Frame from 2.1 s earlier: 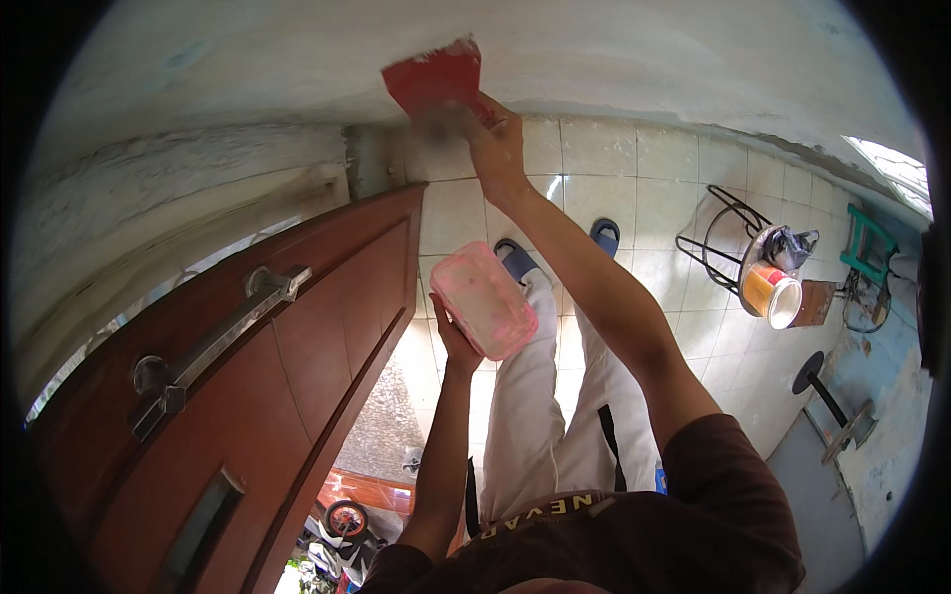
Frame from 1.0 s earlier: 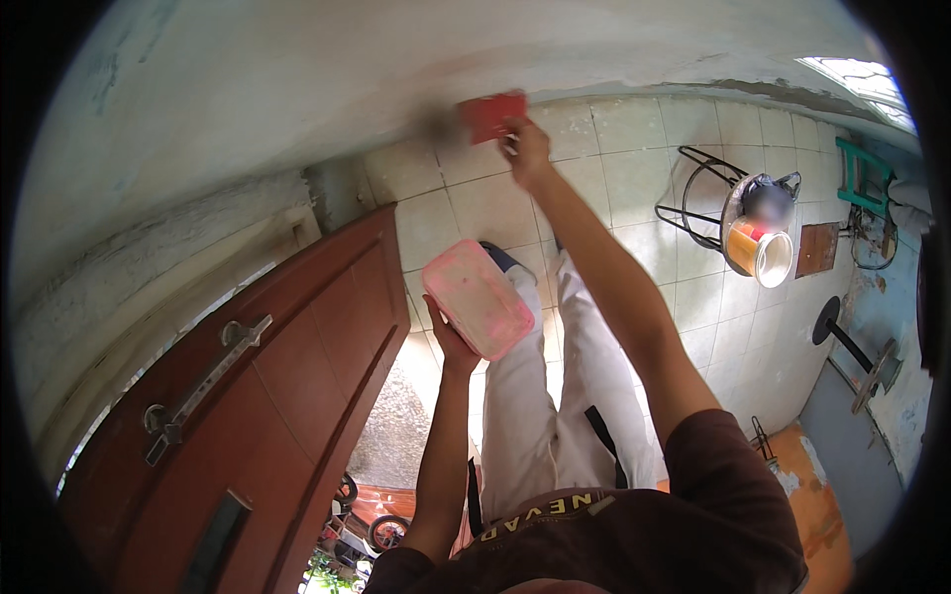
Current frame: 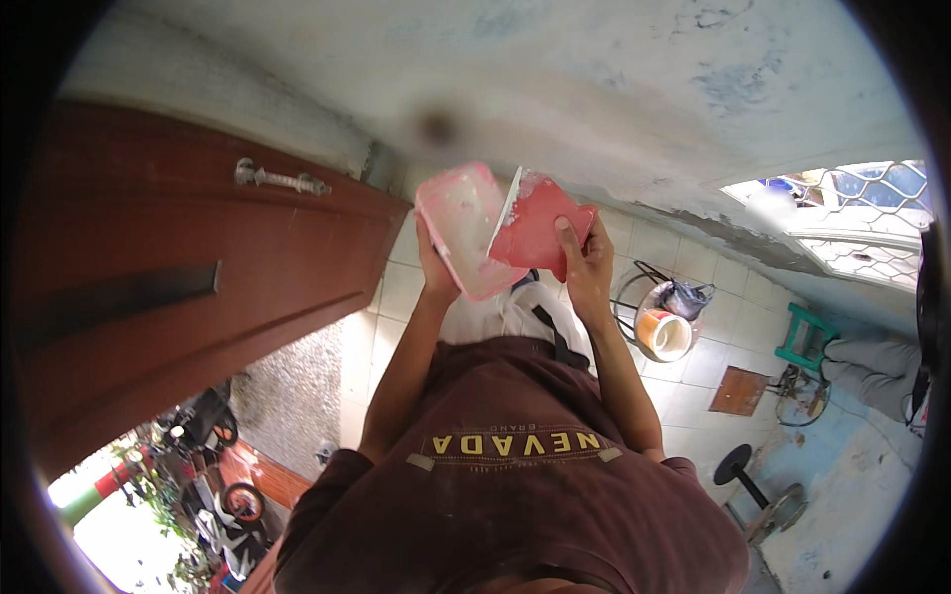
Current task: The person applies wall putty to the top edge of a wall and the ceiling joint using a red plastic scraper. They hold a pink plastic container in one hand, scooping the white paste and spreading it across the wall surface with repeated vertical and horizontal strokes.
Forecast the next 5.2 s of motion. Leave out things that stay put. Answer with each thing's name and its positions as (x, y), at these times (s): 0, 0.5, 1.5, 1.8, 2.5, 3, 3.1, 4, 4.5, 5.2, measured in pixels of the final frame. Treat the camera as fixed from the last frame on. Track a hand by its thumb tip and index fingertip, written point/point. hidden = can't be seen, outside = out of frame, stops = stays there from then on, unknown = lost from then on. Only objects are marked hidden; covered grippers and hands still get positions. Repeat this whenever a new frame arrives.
red plastic scraper: (538, 223) (519, 243) (607, 262) (620, 259) (589, 236) (476, 188) (467, 188) (467, 122) (479, 150) (478, 150)
pink plastic putty container: (465, 230) (513, 221) (563, 249) (561, 238) (515, 246) (382, 237) (376, 247) (384, 279) stops
left hand: (416, 217)/(456, 196) (449, 205)/(500, 183) (515, 213)/(561, 203) (514, 203)/(565, 198) (465, 217)/(511, 207) (337, 220)/(381, 208) (337, 229)/(378, 221) (350, 270)/(379, 270) (350, 268)/(378, 270) (357, 268)/(386, 269)
right hand: (564, 221)/(563, 221) (529, 243)/(541, 233) (624, 256)/(630, 253) (656, 251)/(639, 252) (619, 234)/(614, 217) (499, 190)/(500, 181) (483, 196)/(489, 192) (476, 127)/(476, 122) (480, 155)/(481, 155) (482, 156)/(483, 156)

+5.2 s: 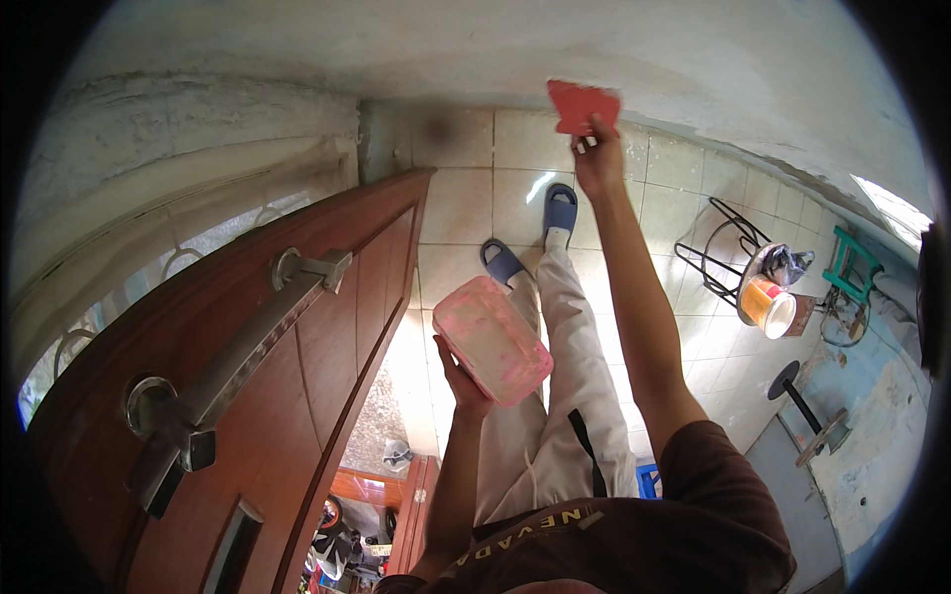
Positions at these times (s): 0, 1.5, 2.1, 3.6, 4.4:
red plastic scraper: (584, 105) (532, 53) (489, 82) (492, 106) (522, 112)
right hand: (595, 117)/(593, 116) (562, 62)/(554, 57) (500, 84)/(499, 81) (496, 109)/(495, 106) (524, 113)/(523, 109)

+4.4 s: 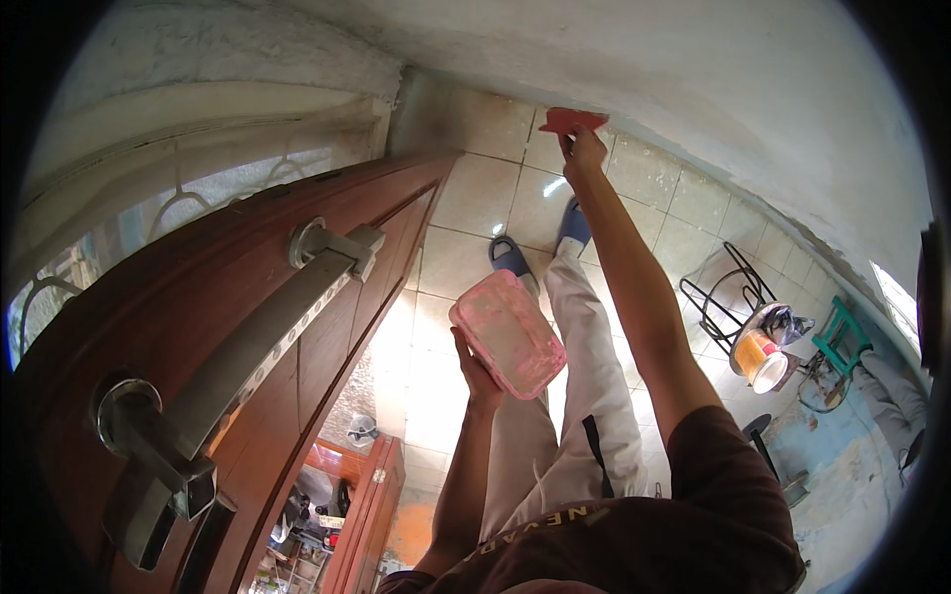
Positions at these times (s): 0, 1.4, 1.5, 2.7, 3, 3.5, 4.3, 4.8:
red plastic scraper: (574, 120) (509, 94) (509, 112) (681, 554) outside outside outside outside
pink plastic putty container: (508, 333) (507, 336) (504, 338) (546, 441) (552, 558) outside outside (523, 581)
left hand: (452, 333)/(488, 314) (448, 336)/(484, 314) (447, 335)/(483, 313) (427, 446)/(534, 378) (419, 578)/(551, 530) outside/(576, 584) outside/(508, 580) (407, 593)/(502, 561)
right hand: (576, 122)/(574, 118) (509, 115)/(502, 108) (519, 123)/(510, 116) (698, 561)/(706, 540) outside outside outside outside

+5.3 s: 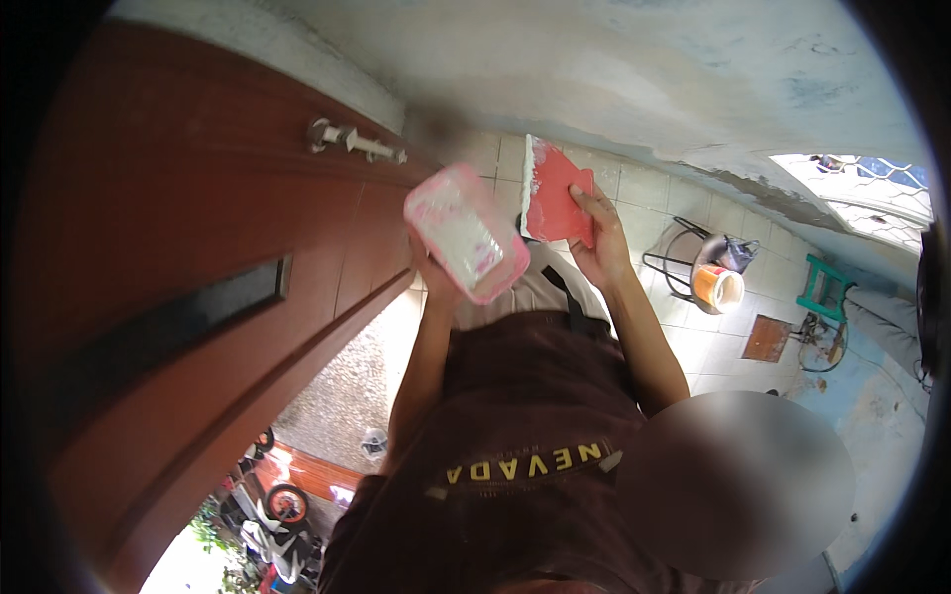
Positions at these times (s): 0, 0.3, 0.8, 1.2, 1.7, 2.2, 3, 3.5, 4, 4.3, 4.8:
red plastic scraper: (556, 193) (533, 163) (504, 95) (527, 113) (478, 85) (501, 95) (493, 93) (475, 110) (542, 106) (495, 83) (560, 111)
pink plastic putty container: (465, 233) (456, 257) (447, 247) (443, 248) (440, 260) (439, 262) (436, 265) (441, 265) (443, 261) (448, 260) (456, 259)
left hand: (409, 230)/(447, 204) (410, 250)/(443, 236) (407, 232)/(436, 228) (407, 232)/(439, 229) (402, 245)/(429, 242) stops
right hand: (580, 186)/(569, 175) (547, 167)/(546, 165) (519, 99)/(516, 96) (534, 113)/(535, 113) (465, 91)/(468, 93) (508, 98)/(509, 97) (489, 95)/(490, 96) (476, 116)/(476, 116) (536, 108)/(537, 108) (491, 91)/(488, 91) (573, 115)/(570, 109)

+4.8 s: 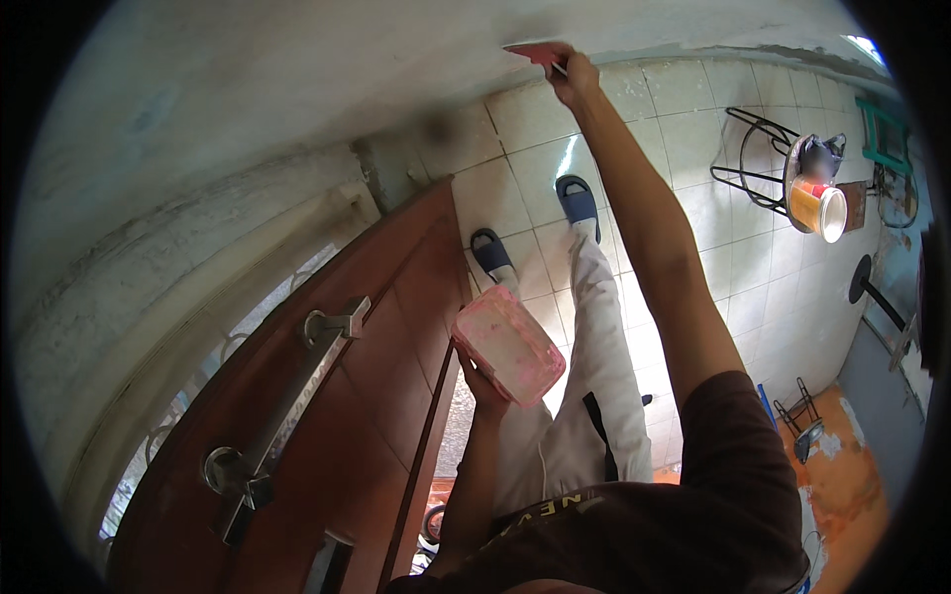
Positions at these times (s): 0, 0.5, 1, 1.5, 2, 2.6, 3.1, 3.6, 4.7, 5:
red plastic scraper: (539, 52) (571, 70) (522, 60) (529, 83) (525, 40) (523, 51) (532, 76) (459, 51) (448, 115) (533, 80)
pink plastic putty container: (508, 345) (526, 333) (514, 334) (525, 334) (502, 341) (505, 335) (507, 337) (508, 339) (491, 346) (489, 345)
right hand: (561, 50)/(552, 44) (575, 75)/(577, 72) (531, 62)/(532, 60) (545, 89)/(546, 88) (555, 34)/(545, 31) (517, 54)/(512, 55) (539, 81)/(535, 77) (465, 60)/(463, 55) (466, 116)/(462, 112) (544, 84)/(547, 78)

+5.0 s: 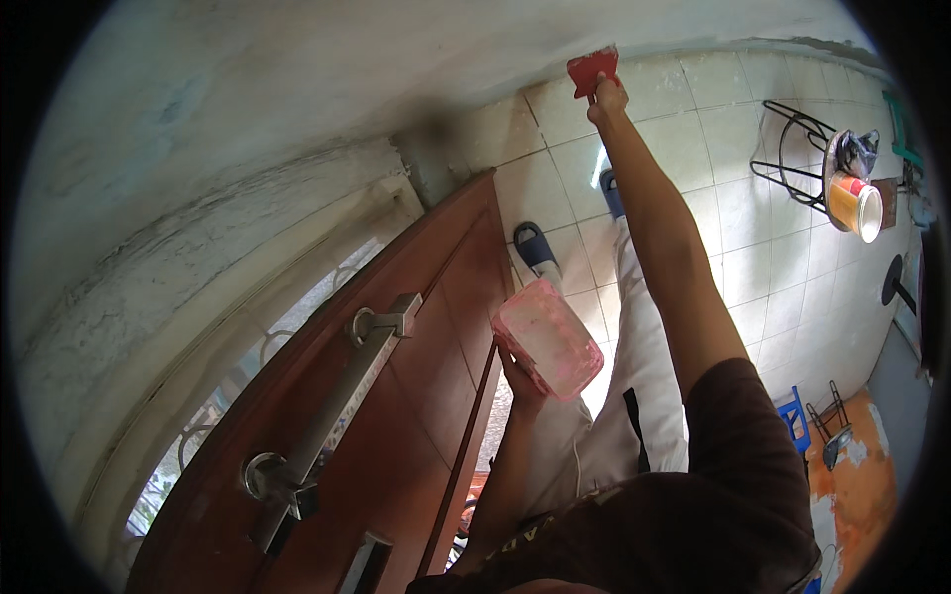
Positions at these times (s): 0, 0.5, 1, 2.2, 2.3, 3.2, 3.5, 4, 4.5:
red plastic scraper: (593, 68) (552, 51) (588, 89) (659, 221) (699, 265) outside outside hidden hidden
pink plastic putty container: (547, 339) (540, 336) (548, 337) (535, 307) (531, 302) (727, 535) (769, 554) (741, 531) (780, 506)
left hand: (497, 338)/(529, 315) (486, 336)/(515, 314) (501, 332)/(531, 312) (473, 313)/(509, 279) (461, 311)/(504, 267) (528, 579)/(725, 504) outside/(758, 542) outside/(733, 495) outside/(767, 465)
right hand: (605, 73)/(608, 68) (558, 55)/(558, 48) (599, 88)/(599, 85) (693, 233)/(681, 217) (739, 274)/(724, 250) unknown

